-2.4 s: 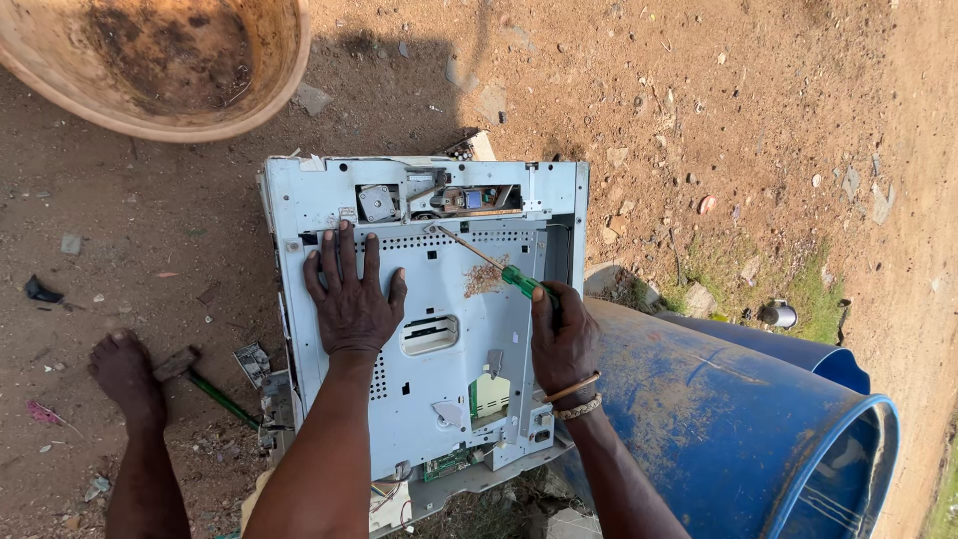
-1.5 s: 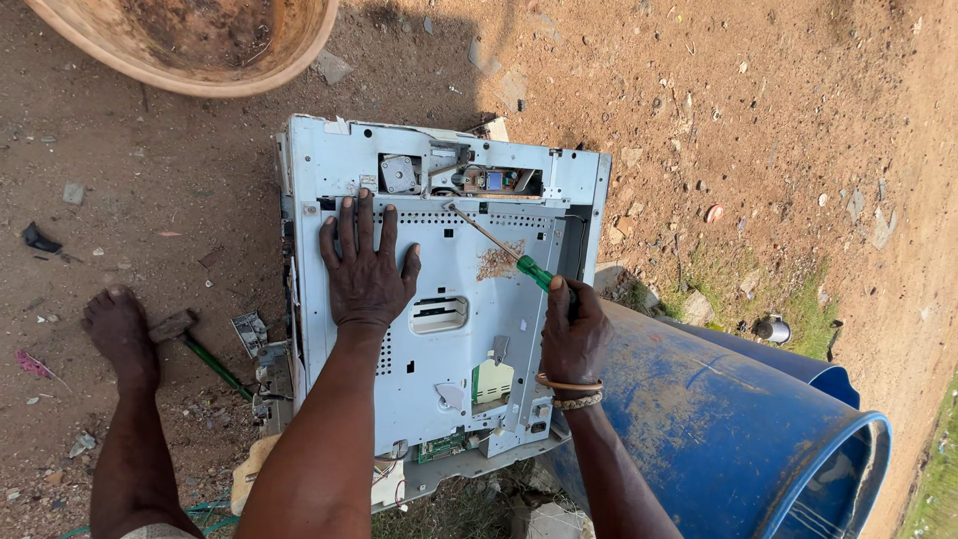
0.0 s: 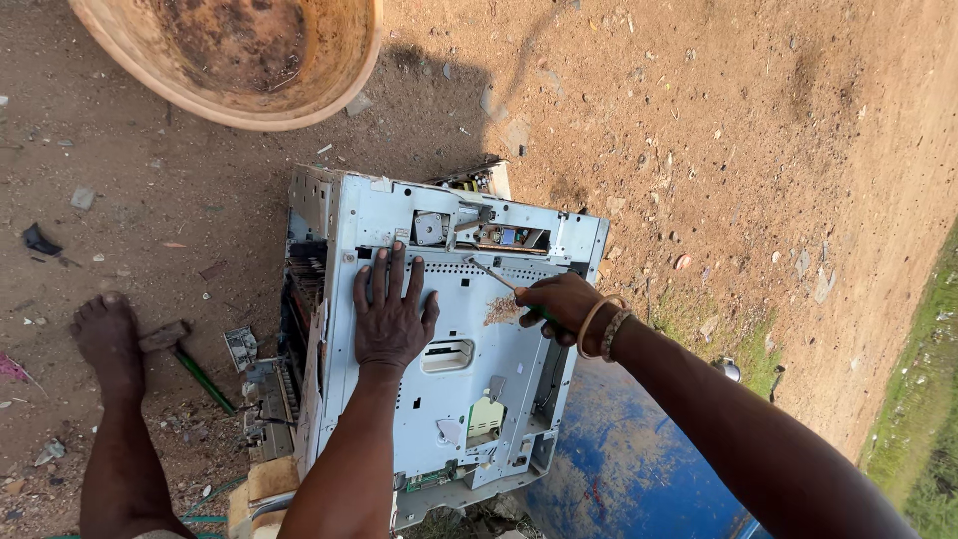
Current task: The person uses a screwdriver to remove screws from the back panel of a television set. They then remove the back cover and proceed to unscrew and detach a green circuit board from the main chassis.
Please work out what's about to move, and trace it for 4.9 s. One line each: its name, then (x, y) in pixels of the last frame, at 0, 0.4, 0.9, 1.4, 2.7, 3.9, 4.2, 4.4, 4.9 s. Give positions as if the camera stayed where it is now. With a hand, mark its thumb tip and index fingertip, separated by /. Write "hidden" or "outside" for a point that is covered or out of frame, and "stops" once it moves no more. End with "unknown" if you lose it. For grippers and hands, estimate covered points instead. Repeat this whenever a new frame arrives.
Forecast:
green-handled screwdriver: (512, 289) (516, 296) (507, 294) (505, 291) (518, 290) (527, 285) (516, 297) (517, 294) (532, 301)
right hand: (516, 300)/(514, 310) (524, 306)/(523, 313) (511, 296)/(505, 304) (514, 293)/(513, 305) (522, 305)/(519, 318) (551, 288)/(568, 275) (532, 321)/(541, 299) (544, 313)/(539, 307) (566, 319)/(565, 303)

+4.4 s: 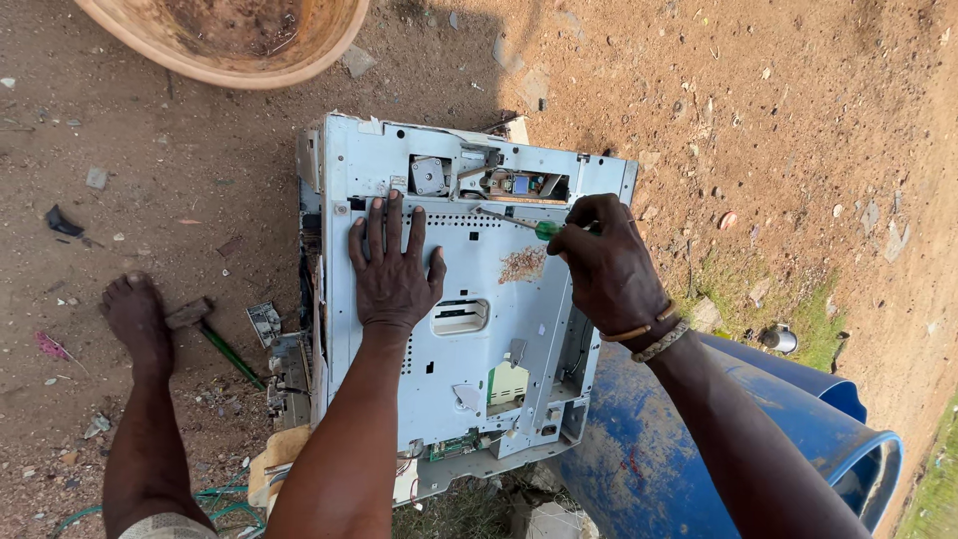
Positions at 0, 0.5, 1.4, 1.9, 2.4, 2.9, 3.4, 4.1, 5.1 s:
green-handled screwdriver: (531, 226) (549, 235) (506, 444) (468, 275) (437, 278) (411, 266) (392, 258) (405, 221) (405, 226)
left hand: (438, 250)/(419, 209) (435, 250)/(415, 207) (469, 167)/(393, 92) (399, 220)/(336, 187) (394, 214)/(308, 182) (382, 202)/(329, 198) (387, 207)/(326, 199) (391, 218)/(330, 189) (391, 210)/(326, 178)
right hand: (563, 247)/(556, 239) (588, 253)/(587, 235) (544, 488)/(542, 473) (507, 304)/(515, 292) (469, 306)/(478, 297) (448, 298)/(460, 291) (419, 291)/(434, 268) (431, 240)/(431, 206) (420, 236)/(441, 252)

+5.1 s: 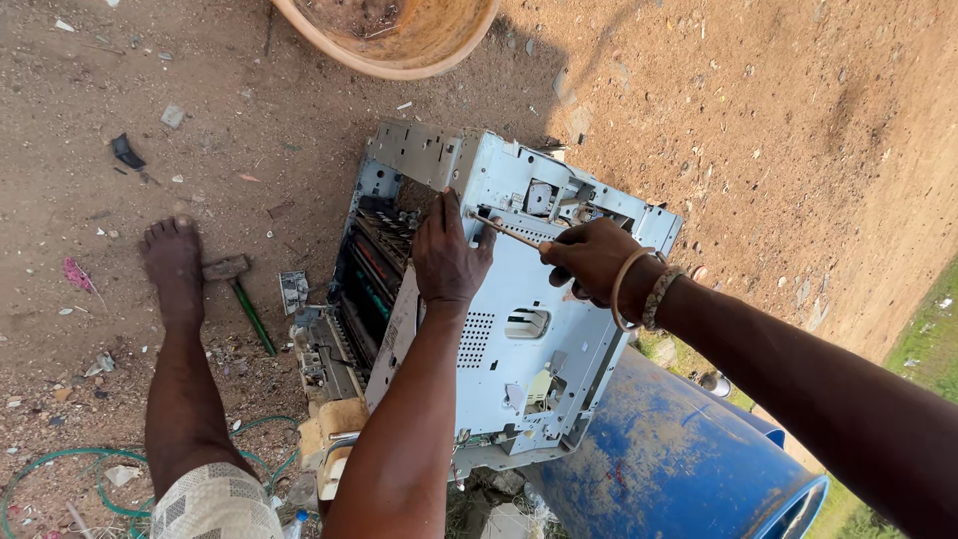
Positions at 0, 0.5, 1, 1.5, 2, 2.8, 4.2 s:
green-handled screwdriver: (528, 243) (520, 236) (517, 227) (538, 218) (531, 227) (557, 228) (570, 266)
left hand: (492, 225)/(445, 188) (487, 226)/(440, 190) (489, 214)/(436, 181) (504, 202)/(455, 164) (511, 218)/(456, 188) (497, 219)/(448, 187) (489, 224)/(459, 192)
right hand: (545, 253)/(552, 269) (538, 261)/(551, 253) (538, 263)/(551, 243) (544, 272)/(551, 244) (540, 278)/(564, 273) (560, 263)/(569, 225) (593, 302)/(597, 283)

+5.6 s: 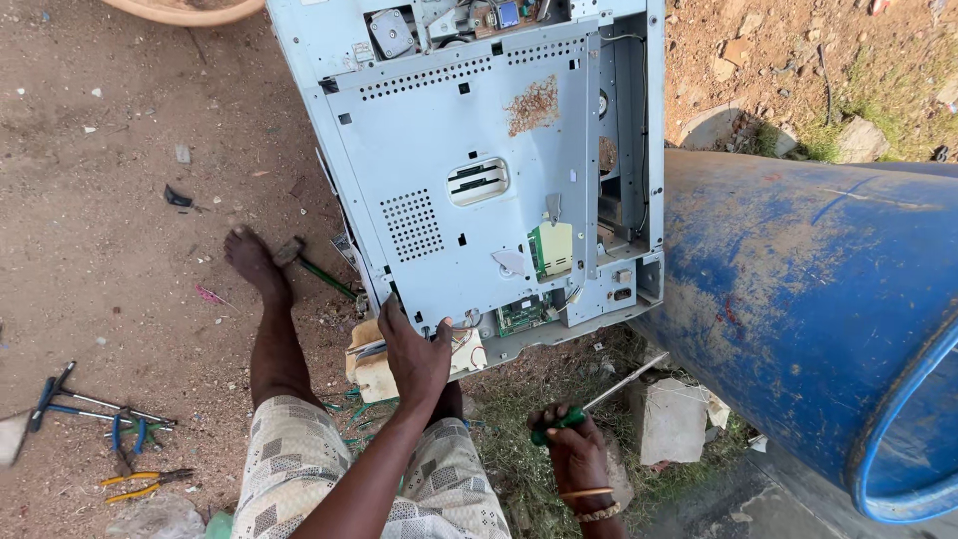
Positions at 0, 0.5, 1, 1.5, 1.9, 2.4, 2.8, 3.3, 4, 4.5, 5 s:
green-handled screwdriver: (591, 404) (593, 429) (566, 422) (544, 436) (549, 437) (557, 430) (544, 432) (542, 405) (547, 364) (564, 335) (579, 335)
perforated light-gray metal back cover: (477, 183) (465, 169) (276, 75) outside (709, 63) stops
left hand: (442, 319)/(385, 292) (425, 306)/(426, 317) (118, 281)/(139, 279) outside/(450, 78) (437, 146)/(409, 125) (454, 212)/(451, 153) (450, 203)/(438, 148) (324, 231)/(332, 238) (328, 228)/(337, 238) (319, 227)/(337, 248) (320, 229)/(334, 242)
right hand: (552, 427)/(562, 409) (570, 427)/(557, 437) (542, 423)/(528, 435) (521, 434)/(507, 448) (527, 441)/(520, 453) (539, 451)/(540, 447) (534, 460)/(538, 445) (543, 430)/(552, 410) (552, 388)/(559, 371) (570, 359)/(580, 347) (584, 355)/(599, 343)

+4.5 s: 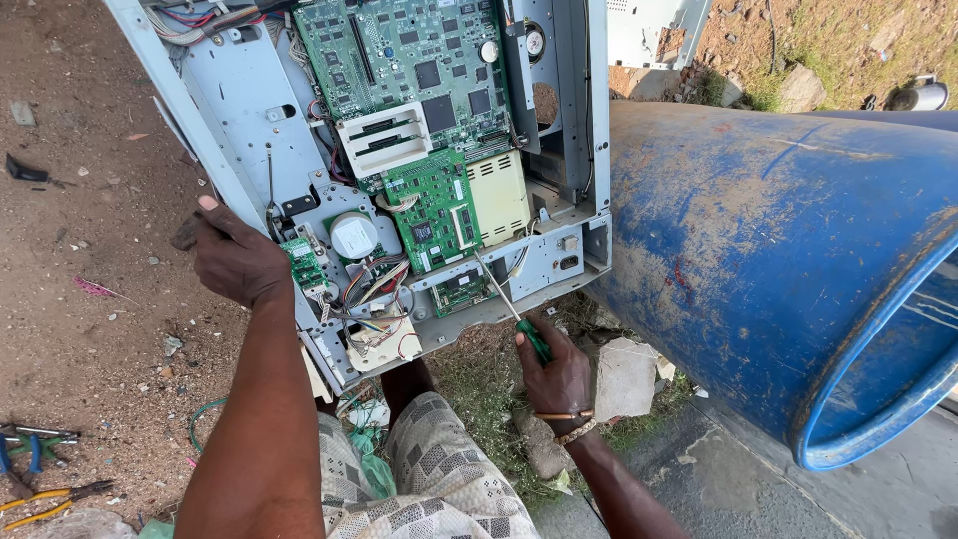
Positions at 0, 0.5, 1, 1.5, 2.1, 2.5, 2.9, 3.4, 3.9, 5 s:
green-handled screwdriver: (512, 310) (528, 310) (531, 307) (542, 300) (480, 282) (540, 170) (443, 143) (440, 121) (425, 120) (514, 164)
right hand: (519, 336)/(530, 321) (534, 332)/(549, 317) (536, 328)/(549, 312) (550, 320)/(560, 305) (495, 295)/(506, 293) (499, 219)/(524, 226) (463, 174)/(452, 141) (460, 163)/(463, 146) (443, 164)/(457, 154) (505, 201)/(533, 190)

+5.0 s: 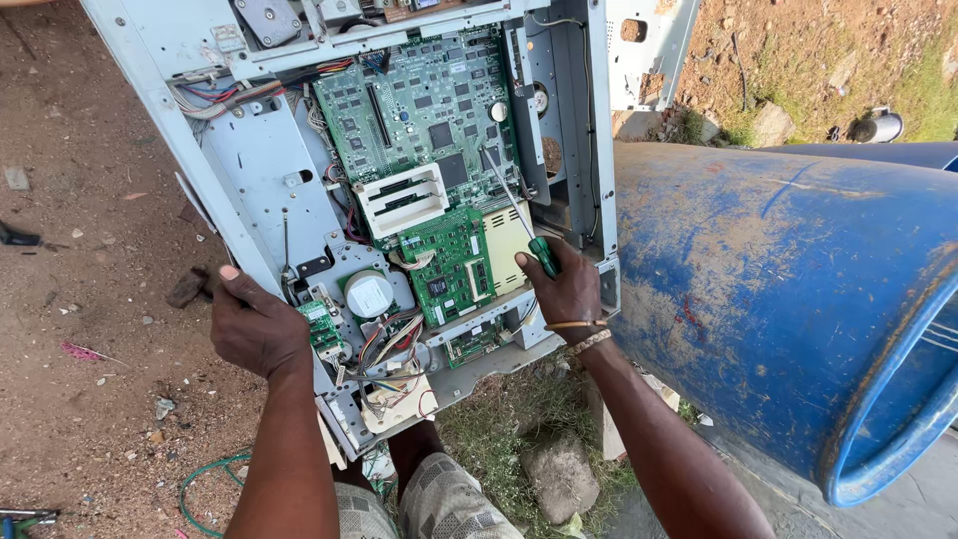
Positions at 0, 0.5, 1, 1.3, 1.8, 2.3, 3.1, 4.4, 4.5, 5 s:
green-handled screwdriver: (524, 222) (566, 273) (587, 194) (578, 80) (559, 39) (563, 33) (555, 20) (543, 17) (556, 26) (556, 32)
left hand: (227, 268)/(250, 282) (225, 260)/(249, 274) (219, 257)/(243, 278) (224, 262)/(245, 279) (224, 262)/(247, 279) (227, 260)/(247, 277) (228, 256)/(250, 278) (260, 246)/(253, 270) stops
right hand: (518, 258)/(542, 245) (576, 299)/(590, 280) (599, 211)/(604, 196) (587, 94)/(593, 82) (566, 45)/(579, 43) (571, 37)/(583, 32) (564, 38)/(580, 28) (569, 34)/(576, 5) (565, 34)/(595, 20) (568, 46)/(595, 60)

